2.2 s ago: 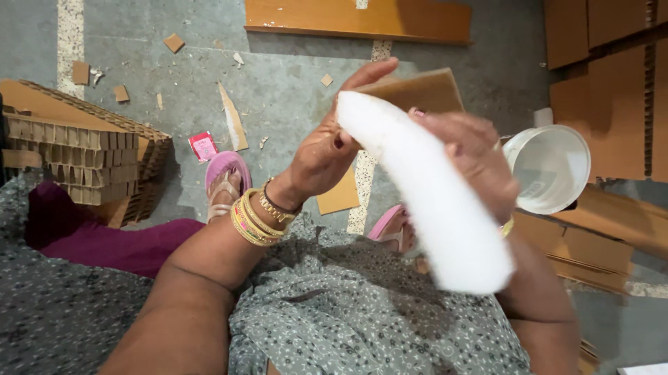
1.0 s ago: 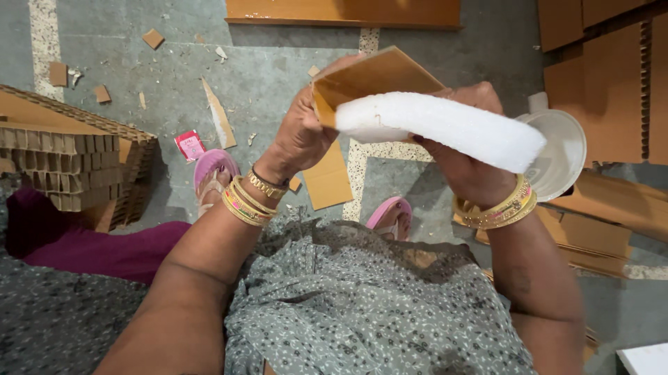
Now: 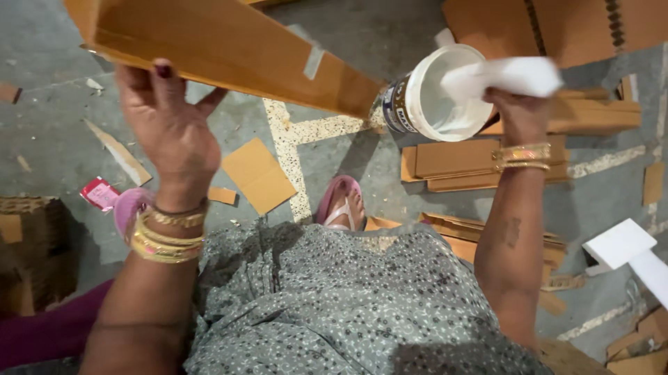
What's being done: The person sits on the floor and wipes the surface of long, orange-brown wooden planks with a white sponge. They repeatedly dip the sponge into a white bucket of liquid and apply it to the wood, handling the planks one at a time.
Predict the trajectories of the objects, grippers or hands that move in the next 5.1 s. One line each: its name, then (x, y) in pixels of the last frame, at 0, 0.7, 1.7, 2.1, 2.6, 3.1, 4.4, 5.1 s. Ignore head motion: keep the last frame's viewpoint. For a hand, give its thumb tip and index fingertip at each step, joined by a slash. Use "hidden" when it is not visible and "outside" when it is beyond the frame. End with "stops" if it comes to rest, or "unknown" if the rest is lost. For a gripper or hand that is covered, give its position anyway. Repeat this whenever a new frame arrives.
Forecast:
notched orange-brown angled plank: (245, 52) (236, 59) (240, 66) (260, 84) (224, 62) (258, 90) (267, 107) (243, 85)
white foam sponge: (501, 78) (458, 84) (445, 32) (326, 85) (324, 129) (343, 103) (313, 83) (349, 126)
left hand: (158, 67)/(152, 42) (130, 58)/(125, 30) (206, 76)/(189, 43) (247, 102)/(225, 63) (192, 79)/(179, 42) (258, 123)/(228, 67) (235, 102)/(214, 60) (202, 84)/(196, 58)
right hand: (487, 93)/(500, 73) (449, 103)/(455, 91) (432, 55)/(449, 11) (314, 108)/(296, 56) (328, 131)/(307, 115) (339, 75)/(338, 72) (301, 80)/(277, 45) (338, 119)/(327, 100)

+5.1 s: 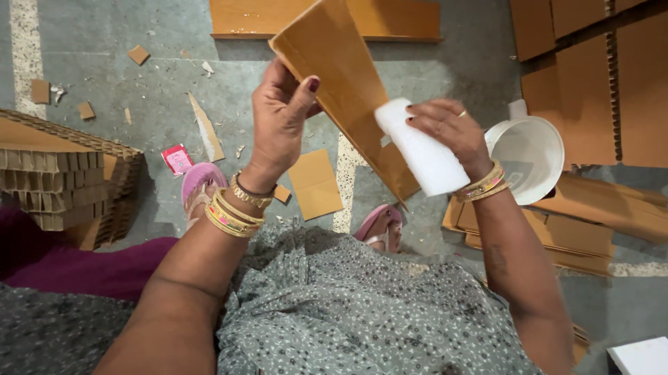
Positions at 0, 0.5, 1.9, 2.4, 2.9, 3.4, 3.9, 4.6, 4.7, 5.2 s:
notched orange-brown angled plank: (344, 89) (376, 104) (338, 90) (333, 84) (329, 81) (334, 79) (338, 66) (337, 52) (337, 61) (328, 71)
white foam sponge: (422, 149) (447, 93) (419, 145) (396, 163) (395, 152) (398, 143) (389, 140) (389, 134) (387, 144) (400, 166)
left hand: (313, 80)/(312, 57) (355, 117)/(345, 75) (302, 72)/(299, 42) (302, 71)/(300, 44) (304, 73)/(302, 48) (310, 81)/(308, 50) (324, 89)/(320, 57) (322, 86)/(318, 54) (313, 79)/(313, 47) (287, 55)/(284, 28)
right hand: (412, 140)/(409, 120) (415, 103)/(435, 69) (401, 141)/(416, 127) (381, 160)/(385, 149) (381, 153)/(394, 136) (382, 141)/(396, 119) (379, 133)/(388, 114) (380, 123)/(373, 102) (383, 135)/(370, 115) (400, 160)/(387, 144)

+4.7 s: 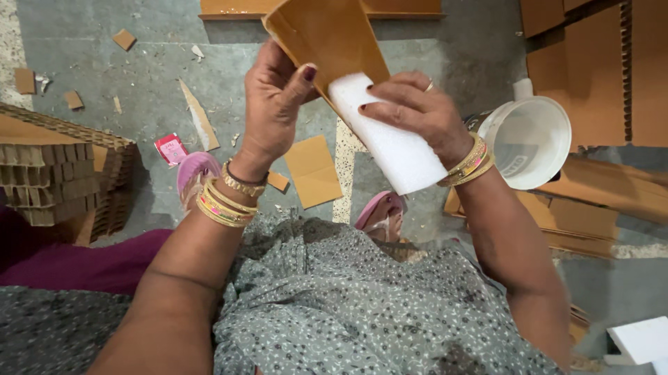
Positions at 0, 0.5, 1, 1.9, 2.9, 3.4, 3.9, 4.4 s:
notched orange-brown angled plank: (334, 50) (325, 61) (323, 70) (323, 78) (327, 79) (325, 75) (323, 74) (332, 84)
white foam sponge: (386, 135) (400, 158) (407, 143) (412, 154) (418, 135) (397, 134) (401, 140) (431, 136)
left hand: (310, 68)/(309, 35) (283, 44)/(279, 17) (283, 47)/(281, 22) (267, 40)/(268, 16) (274, 43)/(272, 19) (285, 49)/(284, 30) (281, 48)/(281, 32) (271, 43)/(273, 31)
right hand: (382, 126)/(368, 105) (399, 151)/(386, 135) (393, 139)/(398, 120) (405, 149)/(412, 133) (411, 132)/(426, 119) (389, 132)/(406, 114) (394, 135)/(404, 115) (418, 139)/(422, 122)

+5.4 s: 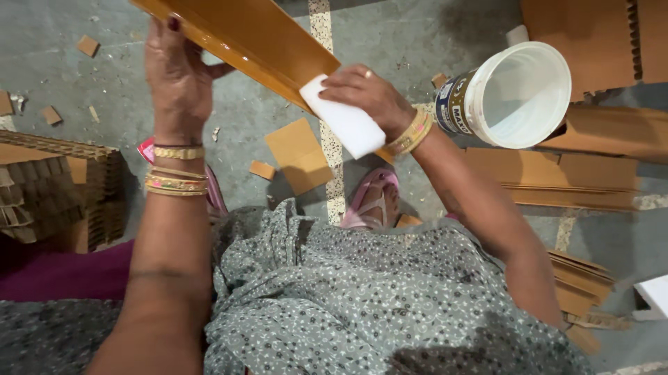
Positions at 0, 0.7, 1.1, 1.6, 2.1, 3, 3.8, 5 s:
notched orange-brown angled plank: (266, 52) (268, 53) (229, 31) (225, 40) (248, 49) (258, 41) (139, 45) (167, 31)
white foam sponge: (342, 119) (393, 141) (569, 98) (510, 96) (500, 107) (553, 100) (554, 77) (434, 160)
left hand: (172, 24)/outside (148, 9)/outside (72, 21)/outside (148, 55)/(197, 26) (292, 111)/(290, 57) (291, 87)/(264, 14) outside (51, 37)/outside
right hand: (339, 114)/(324, 97) (390, 137)/(379, 123) (541, 102)/(561, 83) (494, 113)/(508, 96) (488, 128)/(499, 109) (542, 111)/(555, 93) (525, 106)/(547, 60) (419, 151)/(411, 114)

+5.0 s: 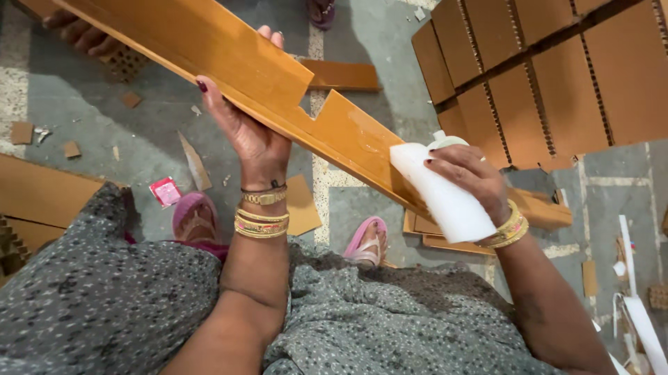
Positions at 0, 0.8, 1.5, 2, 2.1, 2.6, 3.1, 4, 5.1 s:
notched orange-brown angled plank: (271, 92) (292, 102) (291, 104) (269, 99) (264, 98) (293, 103) (270, 99) (269, 94) (244, 115)
white foam sponge: (443, 193) (437, 195) (450, 188) (466, 196) (473, 204) (424, 173) (448, 215) (449, 193) (531, 173)
left hand: (200, 83)/(234, 36) (226, 85)/(257, 44) (214, 82)/(241, 42) (190, 89)/(222, 40) (184, 88)/(214, 40) (225, 90)/(263, 47) (187, 92)/(227, 41) (185, 81)/(228, 40) (139, 100)/(170, 48)
right hand: (430, 188)/(430, 162) (430, 183)/(408, 166) (443, 179)/(432, 159) (453, 190)/(438, 169) (462, 199)/(443, 177) (409, 169)/(401, 145) (438, 208)/(415, 190) (436, 199)/(433, 168) (497, 170)/(512, 151)

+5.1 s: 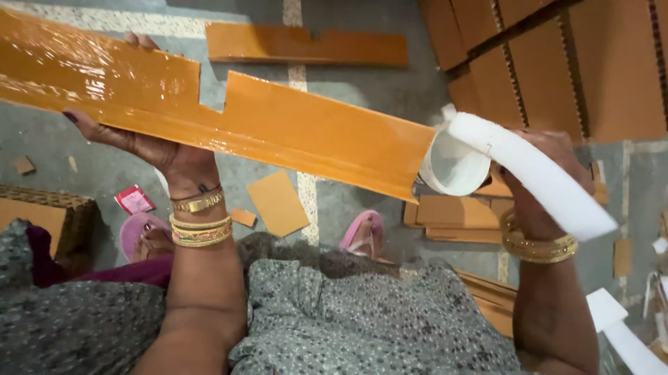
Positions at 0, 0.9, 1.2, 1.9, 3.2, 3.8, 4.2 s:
notched orange-brown angled plank: (204, 117) (210, 112) (203, 117) (207, 122) (188, 122) (170, 100) (180, 128)
white foam sponge: (534, 169) (434, 180) (467, 183) (460, 199) (443, 209) (356, 210) (385, 202)
left hand: (73, 118)/(101, 49) (70, 115)/(130, 55) (54, 123)/(98, 56) (48, 137)/(85, 57) (48, 156)/(72, 59) (138, 163)/(185, 62) (31, 176)/(44, 58)
right hand: (495, 166)/(512, 143) (413, 178)/(422, 141) (444, 182)/(459, 147) (436, 191)/(452, 161) (421, 211)/(432, 176) (348, 195)/(331, 173) (377, 193)/(359, 167)

